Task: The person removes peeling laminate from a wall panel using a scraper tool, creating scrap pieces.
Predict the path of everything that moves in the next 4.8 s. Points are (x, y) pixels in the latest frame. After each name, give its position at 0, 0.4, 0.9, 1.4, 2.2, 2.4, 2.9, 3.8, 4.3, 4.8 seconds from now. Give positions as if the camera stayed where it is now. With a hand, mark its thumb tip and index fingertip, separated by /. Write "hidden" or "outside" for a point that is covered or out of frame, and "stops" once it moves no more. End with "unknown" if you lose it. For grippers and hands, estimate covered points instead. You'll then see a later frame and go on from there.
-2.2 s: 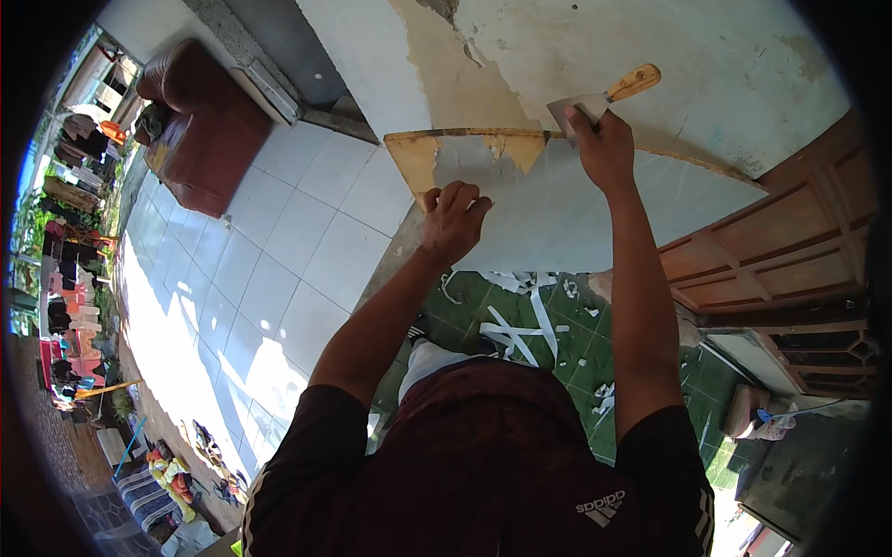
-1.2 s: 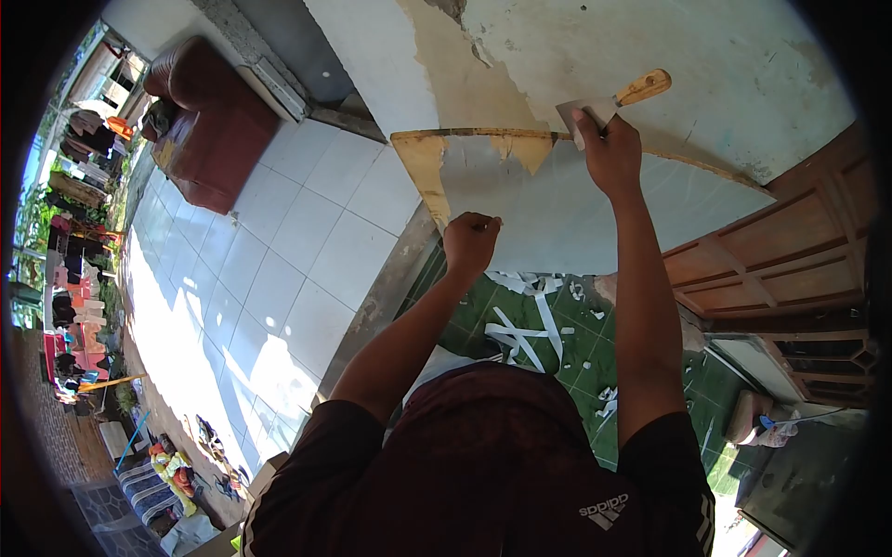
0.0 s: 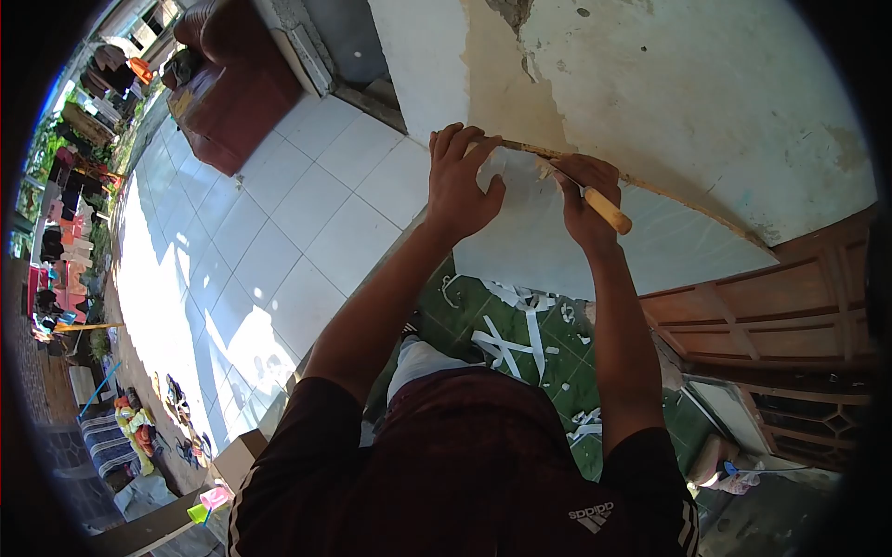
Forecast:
metal scraper with wooden handle: (584, 192) (604, 166) (626, 140) (626, 140) (588, 188) (585, 188) (590, 182) (625, 164) (655, 140) (653, 139)
left hand: (494, 180)/(499, 140) (518, 164)/(527, 148) (525, 155)/(537, 147) (512, 168)/(525, 158) (474, 158)/(485, 131) (476, 156)/(487, 130) (475, 151)/(485, 128) (505, 160)/(500, 146) (532, 155)/(523, 156) (528, 159)/(523, 162)
right hand: (557, 176)/(553, 168) (568, 164)/(570, 165) (593, 146)/(596, 158) (589, 145)/(593, 154) (560, 171)/(559, 166) (558, 168)/(558, 164) (560, 169)/(561, 167) (585, 154)/(587, 153) (615, 136)/(617, 154) (614, 138)/(615, 149)

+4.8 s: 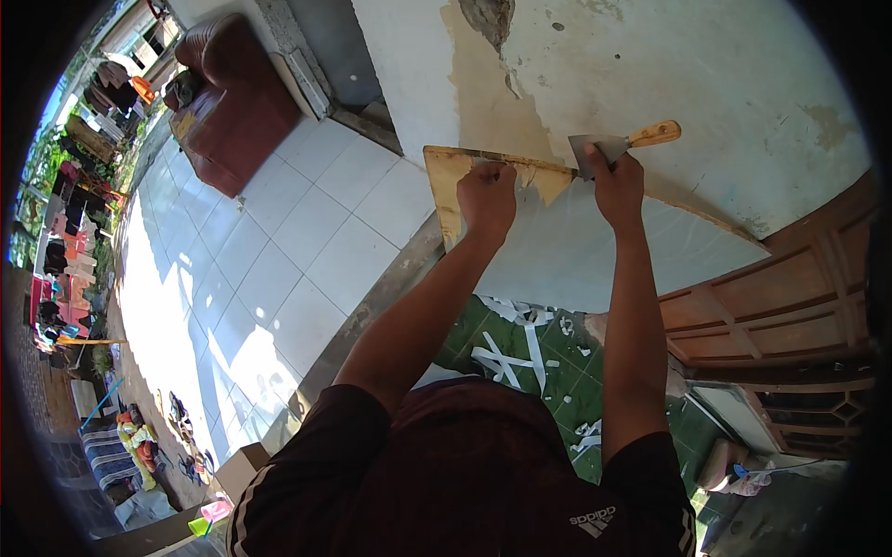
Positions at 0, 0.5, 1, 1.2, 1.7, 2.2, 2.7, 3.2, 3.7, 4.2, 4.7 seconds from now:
metal scraper with wooden handle: (627, 142) (627, 144) (626, 144) (627, 143) (627, 143) (537, 198) (539, 196) (535, 197) (536, 190) (517, 193) (531, 190)
thin white laminate strip: (505, 167) (500, 175) (500, 170) (499, 174) (502, 188) (493, 179) stops
left hand: (508, 171)/(505, 174) (503, 182)/(500, 184) (502, 167)/(498, 175) (499, 175)/(497, 182) (503, 199)/(501, 208) (455, 149)/(449, 129) (463, 156)/(463, 150) stops
right hand: (588, 145)/(592, 155) (588, 146)/(591, 157) (588, 146)/(591, 158) (588, 148)/(590, 151) (589, 148)/(590, 157) (506, 182)/(508, 172) (510, 178)/(510, 172) (504, 178)/(506, 171) (506, 179)/(505, 173) (498, 184)/(492, 178) (503, 177)/(501, 170)

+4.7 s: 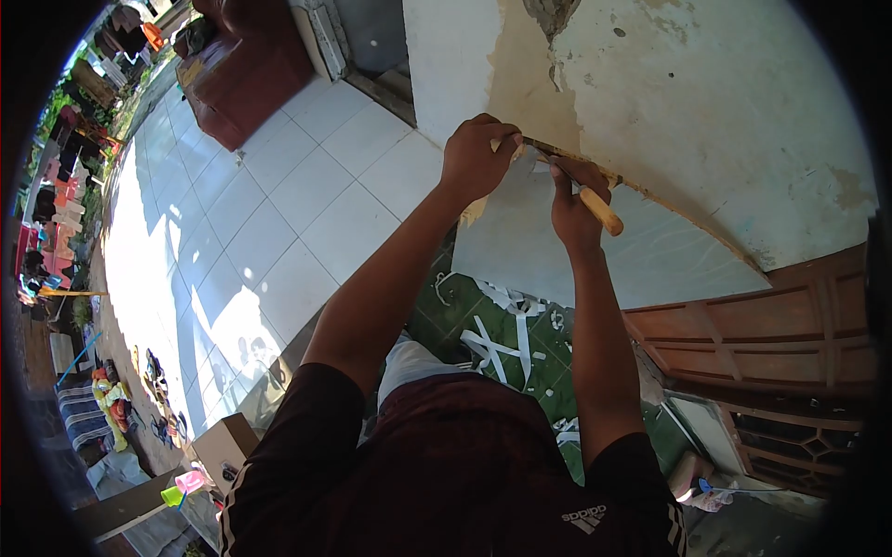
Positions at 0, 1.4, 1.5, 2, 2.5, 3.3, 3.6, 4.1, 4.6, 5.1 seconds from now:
metal scraper with wooden handle: (580, 188) (574, 185) (574, 187) (523, 204) (596, 189) (688, 166) (673, 156) (669, 156) (666, 190) (576, 207)
thin white laminate strip: (541, 167) hidden hidden hidden hidden (549, 165) (533, 180) (509, 237) hidden hidden
left hand: (518, 138)/(514, 132) (517, 139)/(515, 134) (516, 140)/(515, 136) (516, 140)/(515, 136) (518, 153)/(513, 138) (555, 161)/(545, 170) (535, 190)/(532, 197) (505, 263)/(499, 265) (484, 292)/(491, 287) (520, 289)/(526, 279)
right hand: (554, 169)/(554, 162) (552, 167)/(551, 159) (551, 169)/(550, 160) (530, 200)/(519, 190) (567, 174)/(568, 168) (678, 140)/(663, 151) (661, 136)/(657, 149) (656, 138)/(657, 141) (652, 157)/(652, 143) (558, 186)/(558, 173)

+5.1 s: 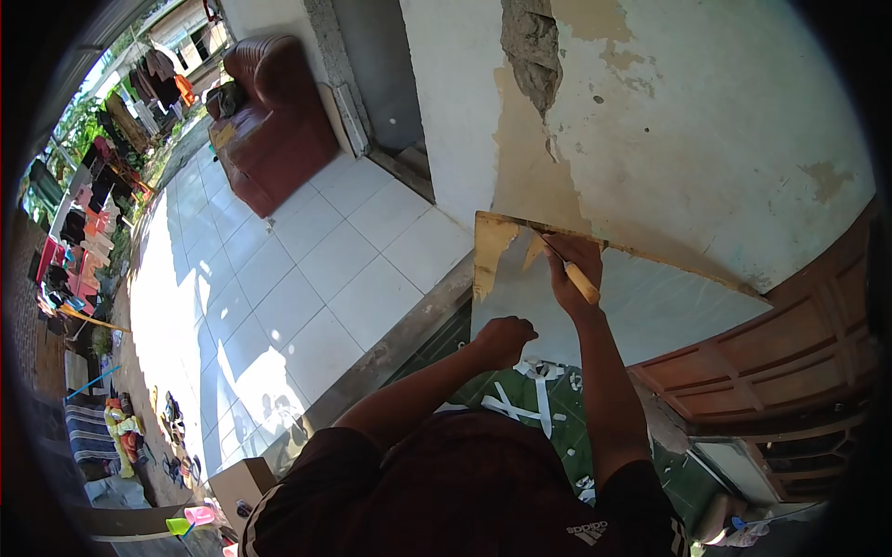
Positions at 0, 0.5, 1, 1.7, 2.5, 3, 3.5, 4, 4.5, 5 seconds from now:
metal scraper with wooden handle: (566, 265) (564, 249) (563, 242) (568, 245) (539, 250) (598, 244) (566, 253) (559, 246) (553, 295) (473, 369)
left hand: (528, 344)/(533, 335) (508, 237)/(505, 227) (508, 207)/(503, 197) (511, 211)/(501, 198) (514, 211)/(502, 201) (510, 219)/(513, 211) (511, 222)/(512, 206) (509, 216)/(513, 205) (506, 224)/(515, 211) (498, 323)/(519, 308)
right hand: (549, 249)/(548, 237) (549, 234)/(550, 222) (544, 226)/(544, 218) (543, 226)/(544, 222) (531, 240)/(531, 235) (567, 226)/(568, 218) (545, 235)/(544, 227) (537, 236)/(536, 230) (540, 261)/(545, 248) (494, 336)/(517, 329)

